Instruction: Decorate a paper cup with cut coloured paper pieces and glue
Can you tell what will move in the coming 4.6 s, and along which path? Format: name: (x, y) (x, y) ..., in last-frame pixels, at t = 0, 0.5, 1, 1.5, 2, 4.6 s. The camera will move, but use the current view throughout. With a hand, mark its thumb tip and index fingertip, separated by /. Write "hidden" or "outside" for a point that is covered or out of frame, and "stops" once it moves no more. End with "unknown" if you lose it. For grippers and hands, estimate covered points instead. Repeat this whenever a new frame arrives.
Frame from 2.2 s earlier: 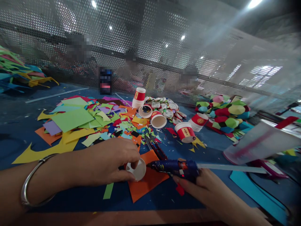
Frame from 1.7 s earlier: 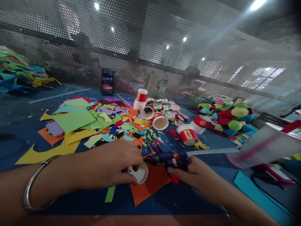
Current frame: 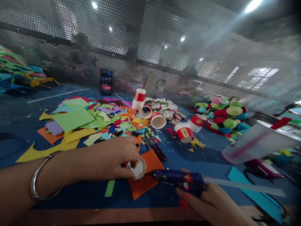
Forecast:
blue hot glue gun: (181, 180) (181, 184) (184, 184) (194, 177) (194, 176) hidden
orange paper sheet: (146, 176) (146, 176) (146, 176) (146, 176) (146, 176) (140, 182)
left hand: (137, 176)/(134, 173) (137, 176)/(136, 174) (136, 176)/(134, 174) (132, 152)/(133, 150) (126, 157)/(132, 156) (131, 155)/(134, 155)
right hand: (177, 187)/(182, 197) (178, 191)/(176, 197) (179, 192)/(177, 198) (188, 184)/(194, 204) (187, 184)/(189, 194) unknown

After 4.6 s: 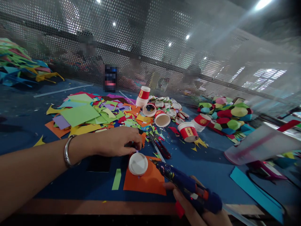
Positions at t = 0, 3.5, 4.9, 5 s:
blue hot glue gun: hidden (205, 178) (232, 162) (232, 162)
white cut-down paper cup base: (138, 164) (143, 162) (159, 157) (161, 160)
orange paper sheet: (146, 177) (151, 175) (172, 172) (173, 171)
left hand: (136, 151)/(140, 152) (140, 152)/(132, 155) (154, 167)/(154, 136) (155, 169)/(157, 139)

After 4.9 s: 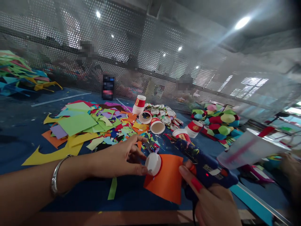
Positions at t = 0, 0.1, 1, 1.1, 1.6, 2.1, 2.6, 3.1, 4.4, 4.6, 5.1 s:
blue hot glue gun: (207, 166) (206, 166) (200, 147) (193, 146) (163, 138) (165, 143) stops
white cut-down paper cup base: (153, 164) (155, 167) (143, 161) (143, 165) (142, 170) (141, 168) (141, 169) (141, 169) (140, 161) (140, 161) (139, 154)
orange paper sheet: (166, 178) (167, 178) (148, 177) (149, 182) (145, 184) (144, 183) (143, 183) (143, 182) (141, 175) (141, 175) (143, 167)
red and white paper cup: (181, 135) (181, 135) (181, 135) (181, 135) (181, 135) (182, 134) (179, 129) (193, 118) (189, 118) stops
red and white paper cup: (145, 117) (145, 117) (145, 117) (145, 117) (145, 117) (145, 117) (145, 117) (145, 117) (145, 117) (145, 117) (200, 114)
left hand: (149, 174)/(149, 144) (150, 176)/(152, 147) (141, 158)/(143, 142) (142, 161)/(145, 145) (142, 166)/(145, 148) (141, 163)/(145, 147) (141, 164)/(146, 147) (140, 163)/(145, 147) (139, 155)/(143, 143) (139, 156)/(143, 143) (139, 148)/(141, 136)
right hand: (182, 170)/(182, 172) (181, 166)/(182, 170) (187, 151)/(183, 153) (181, 149)/(181, 157) (166, 140)/(164, 136) (181, 139)/(178, 131) (184, 136)/(181, 127) (196, 121)/(200, 112) (144, 112)/(144, 110) (143, 113)/(144, 110) (201, 109)/(203, 112)

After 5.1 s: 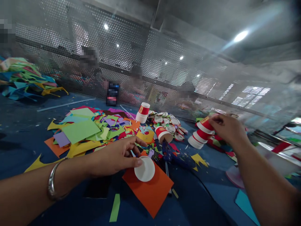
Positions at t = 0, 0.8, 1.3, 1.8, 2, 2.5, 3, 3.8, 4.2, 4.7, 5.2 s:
white cut-down paper cup base: (145, 169) (144, 167) (143, 159) (147, 173) (147, 174) (148, 170) (148, 156) (149, 153) (148, 155) (145, 154) (136, 130)
orange paper sheet: (149, 185) (150, 181) (149, 174) (153, 188) (154, 189) (154, 185) (153, 168) (154, 166) (154, 168) (151, 165) (145, 135)
red and white paper cup: (207, 125) (202, 133) (200, 136) stops
left hand: (145, 162)/(147, 148) (145, 161)/(145, 145) (144, 154)/(143, 139) (149, 171)/(148, 152) (150, 172)/(149, 152) (150, 167)/(148, 150) (148, 150)/(144, 139) (137, 142)/(135, 134) (133, 138)/(133, 141) (144, 157)/(143, 153) (136, 131)/(132, 132)
right hand: (208, 119)/(210, 122) (189, 126)/(190, 122) (155, 158)/(155, 163) (154, 154)/(154, 160) (154, 155)/(157, 163) (153, 156)/(158, 166) (157, 159)/(161, 164) (159, 157)/(160, 162) (158, 158)/(161, 164) (158, 157)/(158, 162) (180, 157)/(183, 162)

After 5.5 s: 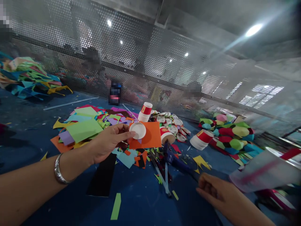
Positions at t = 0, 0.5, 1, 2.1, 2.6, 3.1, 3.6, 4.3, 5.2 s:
blue hot glue gun: (172, 158) (172, 153) hidden (170, 136) stops
white cut-down paper cup base: (138, 131) (139, 135) (139, 136) (143, 143) (139, 137) (130, 125) (135, 132) (141, 139) (149, 147)
orange paper sheet: (146, 136) (147, 139) (147, 139) (151, 138) (148, 137) (139, 125) (144, 134) (150, 147) (162, 156)
small dark scissors: (160, 167) (160, 167) (160, 167) (160, 167) (160, 167) (160, 167) (158, 157) hidden hidden
left hand: (137, 132)/(135, 133) (139, 136)/(137, 136) (142, 138)/(142, 137) (148, 147)/(144, 143) (143, 140)/(141, 138) (132, 126)/(132, 126) (139, 132)/(138, 132) (142, 137)/(142, 136) (151, 144)/(152, 147)
right hand: (196, 187)/(201, 193) (198, 163)/(198, 163) (160, 149)/(159, 152) (151, 153)/(154, 160) (156, 151)/(158, 158) (169, 168)/(171, 175) (164, 164)/(163, 164) (162, 150)/(160, 147) unknown

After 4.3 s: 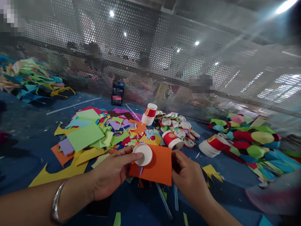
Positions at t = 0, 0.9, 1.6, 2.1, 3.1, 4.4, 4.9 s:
white cut-down paper cup base: (142, 154) (152, 167) (148, 177) (154, 167) (154, 166) (155, 170) (153, 176)
orange paper sheet: (153, 164) (167, 182) (152, 196) (151, 182) (149, 175) (148, 180) (140, 184)
small dark scissors: hidden hidden (165, 168) (169, 160) (167, 160) (166, 162) (169, 160)
left hand: (143, 153)/(144, 149) (154, 165)/(155, 165) (149, 179)/(143, 178) (155, 180)/(156, 167) (152, 174)/(152, 170) (153, 177)/(157, 169) (149, 178)/(144, 179)

